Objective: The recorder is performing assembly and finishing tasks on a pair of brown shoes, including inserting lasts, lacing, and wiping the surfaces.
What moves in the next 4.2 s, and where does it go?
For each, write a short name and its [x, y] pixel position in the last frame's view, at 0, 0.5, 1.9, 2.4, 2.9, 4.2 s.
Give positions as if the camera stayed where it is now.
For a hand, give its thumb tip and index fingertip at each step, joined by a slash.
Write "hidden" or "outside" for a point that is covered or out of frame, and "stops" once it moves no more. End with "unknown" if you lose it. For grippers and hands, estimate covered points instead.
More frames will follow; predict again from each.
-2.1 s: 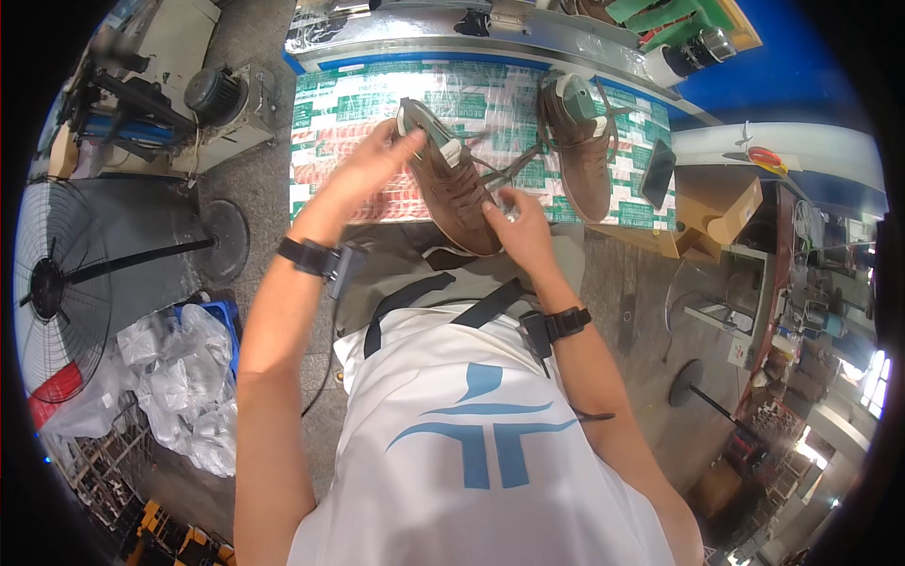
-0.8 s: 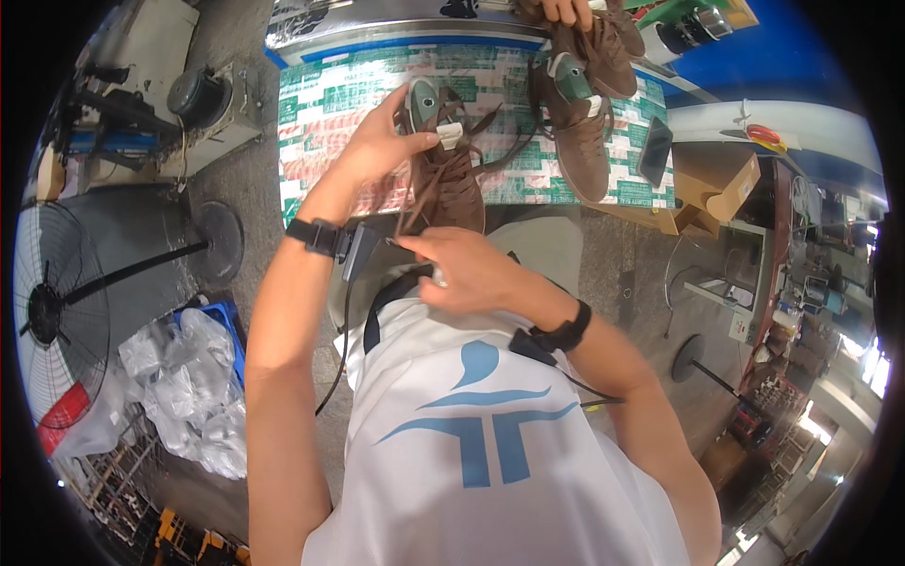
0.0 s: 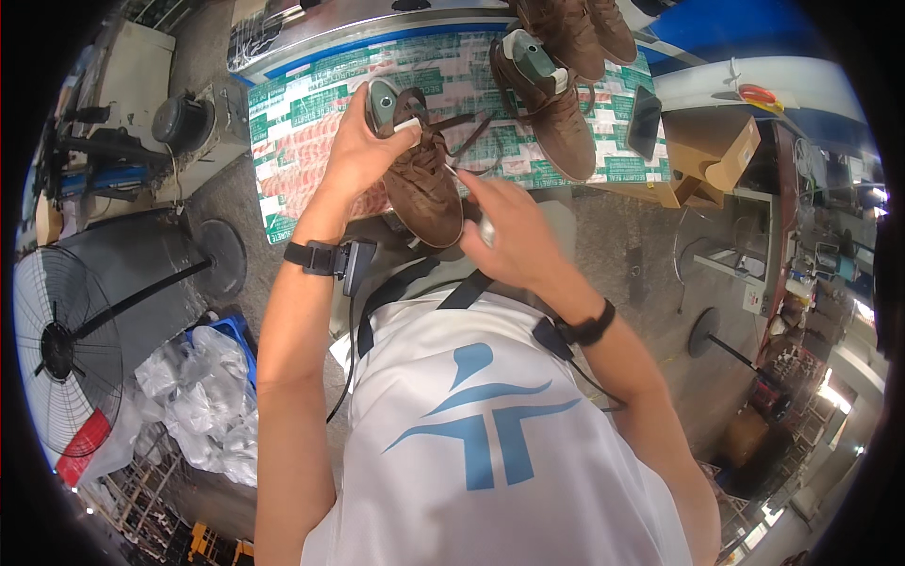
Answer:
brown suede lace-up shoe: [417, 167] [413, 171] [386, 162] [350, 127] stops
brown suede lace-up shoe: [550, 108] [550, 108] [539, 104] [512, 108] [496, 134] [486, 128]
white-handled lacing hook tool: [485, 228] [480, 246] [575, 134] hidden hidden [492, 197]
left hand: [418, 130]/[370, 85] [415, 133]/[375, 87] [388, 136]/[335, 102] [505, 134]/[477, 106] [477, 133]/[477, 150] [497, 119]/[469, 71]
right hand: [470, 231]/[465, 178] [465, 241]/[460, 183] [546, 135]/[581, 102] [521, 152]/[546, 132] [502, 162]/[532, 144] [475, 200]/[485, 149]

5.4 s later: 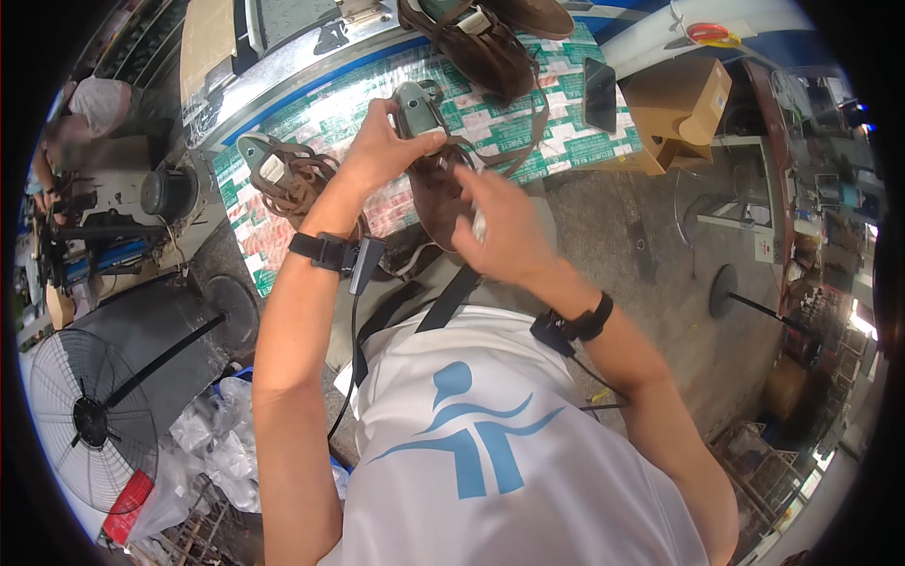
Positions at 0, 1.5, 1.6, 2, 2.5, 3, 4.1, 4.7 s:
brown suede lace-up shoe: [291, 181] [291, 181] [291, 181] [291, 181] [291, 181] [291, 181] [301, 187] [225, 166]
brown suede lace-up shoe: [433, 163] [435, 169] [436, 168] [437, 174] [438, 161] [441, 170] [442, 150] [297, 49]
white-handled lacing hook tool: [478, 224] [483, 216] [483, 216] [488, 255] [456, 246] [524, 165] [492, 134] hidden
left hand: [443, 139]/[400, 115] [432, 138]/[392, 114] [432, 138]/[392, 115] [432, 139]/[392, 115] [435, 138]/[395, 114] [436, 140]/[398, 115] [328, 206]/[272, 200] [232, 163]/[225, 153]
right hand: [455, 231]/[452, 180] [469, 215]/[467, 164] [470, 215]/[468, 164] [477, 251]/[475, 192] [451, 247]/[440, 195] [527, 163]/[520, 152] [431, 203]/[464, 147] [274, 66]/[286, 36]

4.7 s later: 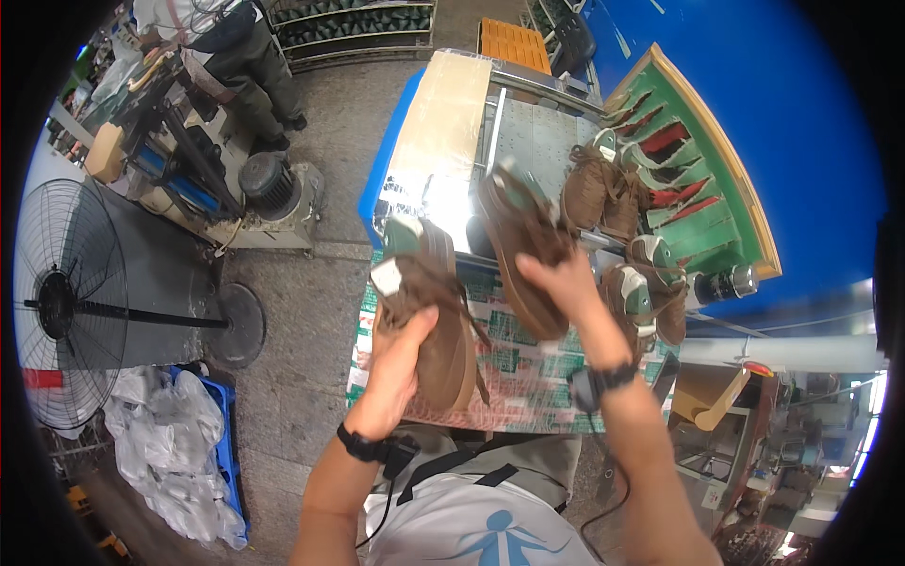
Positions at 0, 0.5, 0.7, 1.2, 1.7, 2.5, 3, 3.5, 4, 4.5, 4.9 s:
brown suede lace-up shoe: [428, 311] [439, 139] [449, 148] [449, 148] [449, 148] [449, 148] [449, 148] hidden hidden hidden hidden
brown suede lace-up shoe: [526, 243] [462, 118] [481, 126] [481, 126] [481, 126] [481, 126] [481, 126] hidden hidden hidden hidden
brown suede lace-up shoe: [629, 308] [629, 308] [629, 308] [617, 323] [543, 343] [514, 359] [443, 353] [438, 349] [438, 349] [448, 337] [457, 370]
brown suede lace-up shoe: [663, 286] [663, 286] [663, 286] [663, 286] [663, 286] [649, 321] [613, 409] [588, 452] [550, 393] [542, 376] [542, 376]
white-handled lacing hook tool: hidden hidden hidden [595, 396] [616, 410] [623, 414] [623, 414] [623, 414] [623, 414] [607, 398] [639, 400]
left hand: [432, 311]/[417, 282] [454, 173]/[421, 154] [491, 267]/[485, 236] [632, 340]/[592, 297] [556, 361]/[529, 304] [506, 406]/[490, 343] [442, 400]/[437, 349] [486, 352]/[485, 347] [502, 166]/[498, 156] [456, 391]/[432, 337] [464, 405]/[435, 364]
right hand: [520, 261]/[532, 228] [481, 137]/[488, 123] [571, 293]/[572, 277] [571, 411]/[580, 390] [595, 416]/[610, 399] [655, 331]/[654, 315] [643, 419]/[617, 400] [614, 462]/[578, 442] [542, 402]/[561, 375] [597, 408]/[618, 382] [624, 403]/[637, 391]

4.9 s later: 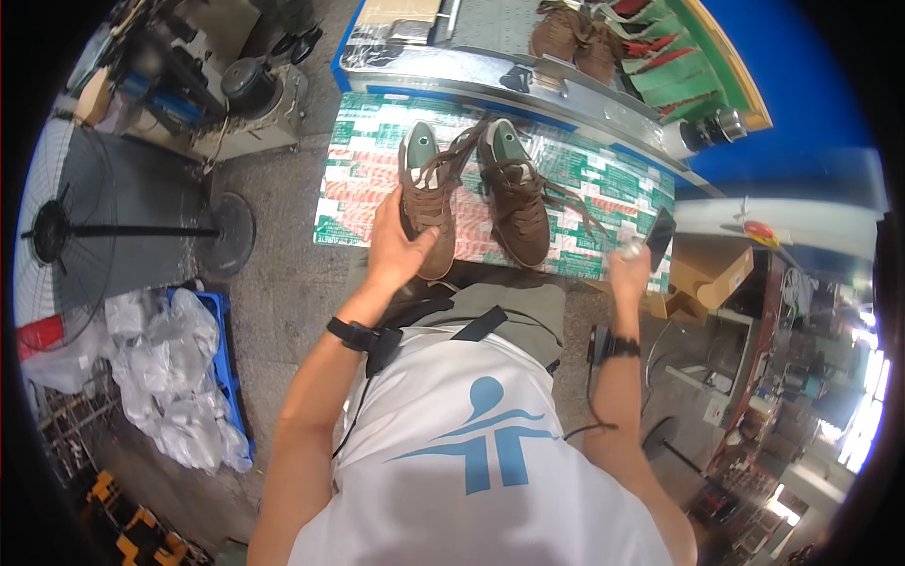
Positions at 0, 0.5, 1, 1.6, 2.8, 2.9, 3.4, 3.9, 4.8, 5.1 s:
brown suede lace-up shoe: [426, 201] [424, 202] [426, 190] [426, 200] [390, 184] [416, 196] stops
brown suede lace-up shoe: [515, 194] [515, 194] [515, 194] [515, 194] [515, 194] [515, 194] [515, 194] [547, 211] [539, 203] [529, 203]
white-handled lacing hook tool: [631, 249] [461, 243] [424, 230] [458, 262] [587, 230] [587, 229] [588, 235] [591, 237] [524, 307] [535, 307]
left hand: [432, 231]/[399, 188] [430, 227]/[394, 180] [438, 228]/[401, 178] [449, 224]/[400, 171] [390, 201]/[351, 155] [437, 209]/[401, 144] [491, 200]/[474, 186] [514, 147]/[508, 159] [559, 18]/[560, 23] [552, 213]/[573, 172]
right hand: [614, 254]/[628, 243] [443, 256]/[451, 211] [408, 252]/[415, 205] [449, 268]/[460, 210] [572, 229]/[606, 210] [572, 226]/[607, 208] [570, 228]/[610, 210] [569, 223]/[603, 209] [502, 311]/[517, 275] [514, 307]/[528, 279]

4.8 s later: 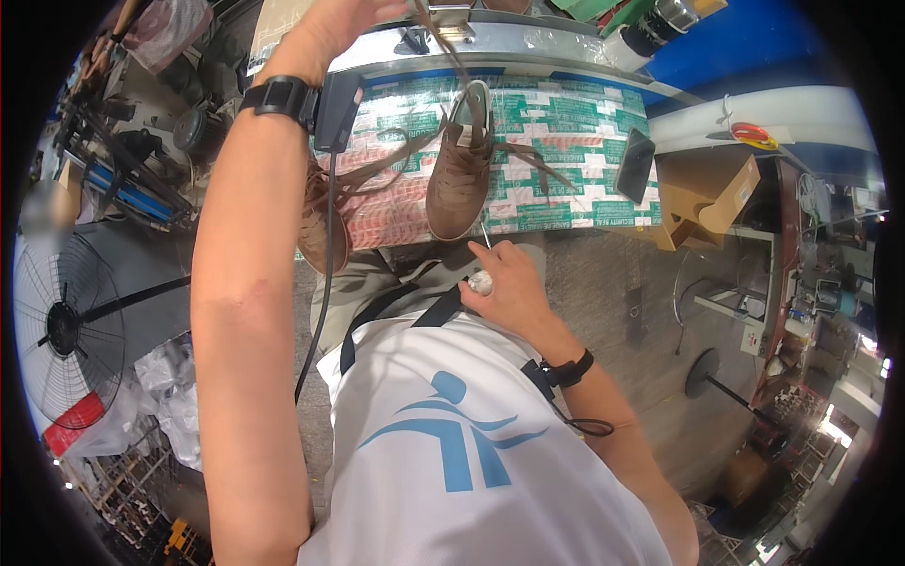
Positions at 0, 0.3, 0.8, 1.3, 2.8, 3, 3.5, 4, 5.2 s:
brown suede lace-up shoe: [461, 166] [464, 166] [462, 166] [458, 163] [461, 159] [459, 160] [459, 160] [458, 159] [465, 142]
white-handled lacing hook tool: [481, 282] [495, 278] [521, 266] [485, 207] [486, 201] [497, 257] [490, 213] [483, 241] [450, 198]
left hand: outside [493, 169]/[502, 118] [513, 55]/[506, 66] [453, 101]/[447, 99] [482, 130]/[448, 99] [478, 127]/[447, 101] [479, 125]/[447, 100] stops
right hand: [465, 289]/[472, 246] [478, 281]/[489, 247] [498, 264]/[498, 242] [460, 215]/[483, 159] [471, 205]/[494, 152] [479, 257]/[499, 199] [467, 216]/[493, 166] [464, 242]/[488, 182] [431, 209]/[451, 161]

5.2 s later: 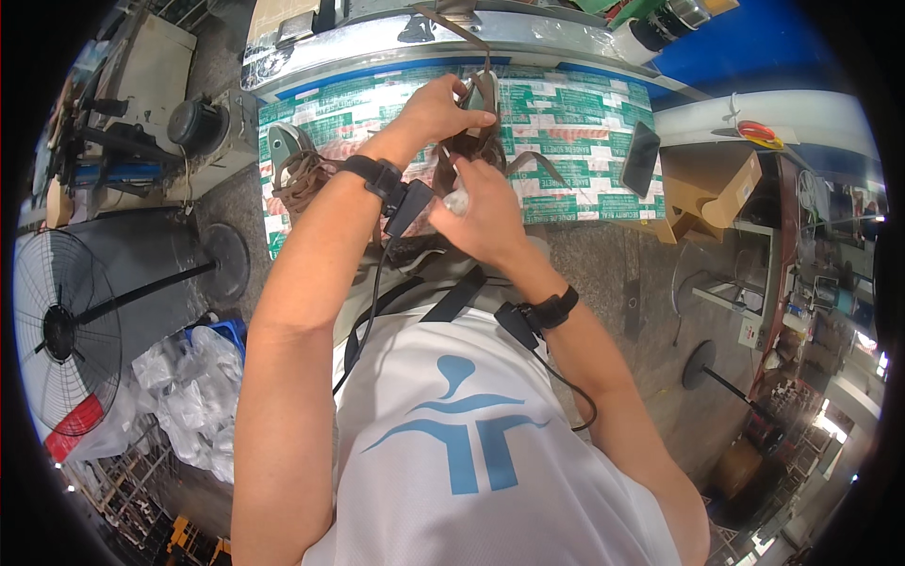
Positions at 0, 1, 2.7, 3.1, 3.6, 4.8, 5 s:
brown suede lace-up shoe: [298, 170] [306, 189] hidden hidden hidden hidden hidden
brown suede lace-up shoe: hidden outside outside outside [359, 113] [360, 163] [355, 164]
brown suede lace-up shoe: hidden outside outside outside outside [411, 137] [411, 137]
white-handled lacing hook tool: [457, 201] [555, 153] stops
left hand: [492, 123]/[459, 96] [341, 204]/[292, 183] [393, 115]/[401, 102] [357, 61]/[322, 38] [385, 118]/[315, 85] [363, 191]/[341, 173] [372, 202]/[367, 194]
right hand: [437, 212]/[459, 163] [445, 164]/[502, 129] outside outside outside [470, 156]/[484, 120] [394, 162]/[399, 136]

